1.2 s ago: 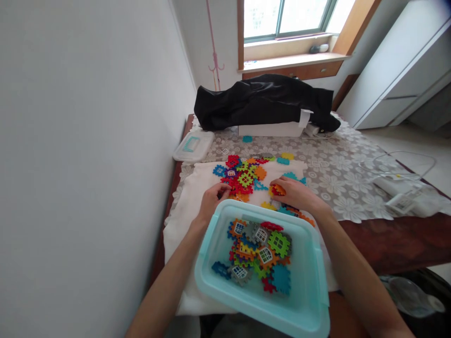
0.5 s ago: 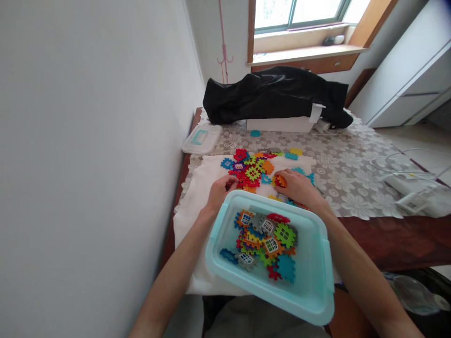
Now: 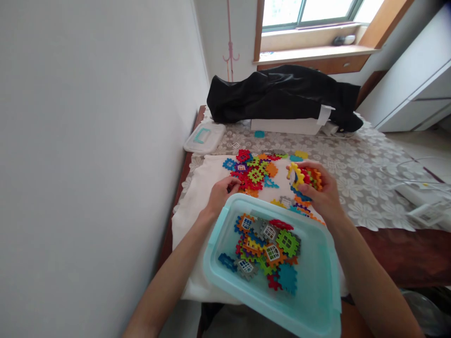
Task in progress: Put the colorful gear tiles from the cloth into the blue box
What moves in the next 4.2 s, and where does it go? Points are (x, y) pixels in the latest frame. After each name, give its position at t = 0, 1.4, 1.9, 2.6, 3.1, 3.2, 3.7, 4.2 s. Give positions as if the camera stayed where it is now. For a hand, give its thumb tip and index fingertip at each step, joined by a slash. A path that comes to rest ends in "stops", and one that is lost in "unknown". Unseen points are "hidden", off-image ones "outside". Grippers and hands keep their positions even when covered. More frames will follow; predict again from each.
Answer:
handful of colorful gear tiles: (306, 178) (261, 261) stops
teal and yellow gear tiles: (298, 157) (298, 157) (298, 157) (294, 151) (273, 152) (270, 152) (268, 156) (269, 155)
left hand: (239, 186)/(241, 186) (237, 184)/(237, 175) (235, 183)/(237, 178) (232, 181)/(235, 179) (230, 181)/(234, 179) (230, 180)/(234, 179) (235, 163)/(237, 160) (257, 136)/(257, 131)
right hand: (295, 185)/(297, 168) (269, 198)/(266, 180) (290, 166)/(300, 152) (288, 152)/(292, 153) (273, 150)/(271, 148) (268, 154)/(267, 149) (260, 160)/(260, 151) (260, 162)/(258, 153)

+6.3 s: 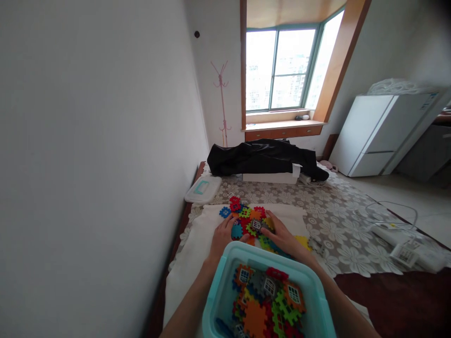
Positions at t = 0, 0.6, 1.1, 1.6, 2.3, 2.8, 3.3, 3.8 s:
gray gear tile: (316, 246) (316, 246) (316, 246) hidden hidden hidden (321, 241) (317, 235)
left hand: (241, 233)/(239, 219) (227, 253)/(231, 232) (224, 252)/(227, 230) (224, 253)/(229, 231) (235, 241)/(237, 218) (237, 238)/(236, 216) (224, 221)/(226, 216) (239, 211)/(237, 213)
right hand: (262, 228)/(265, 211) (318, 326)/(302, 280) (312, 296)/(301, 268) (297, 254)/(294, 234) (293, 267)/(285, 242) (282, 247)/(280, 224) (312, 241)/(310, 230) (306, 236)/(307, 226)

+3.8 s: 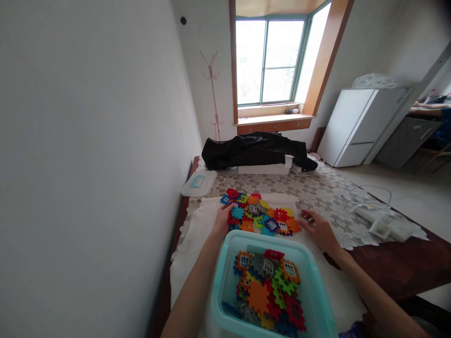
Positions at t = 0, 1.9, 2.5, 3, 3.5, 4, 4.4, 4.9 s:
handful of teal, red and yellow gear tiles: hidden hidden (243, 218) (244, 217) (245, 218) (235, 212) (226, 207) (238, 221)
right hand: (298, 220)/(299, 212) (255, 223)/(256, 209) (257, 220)/(257, 207) (257, 218)/(256, 207) (257, 218)/(258, 200) (263, 209)/(265, 206) (260, 218)/(257, 210) (264, 221)/(259, 207)

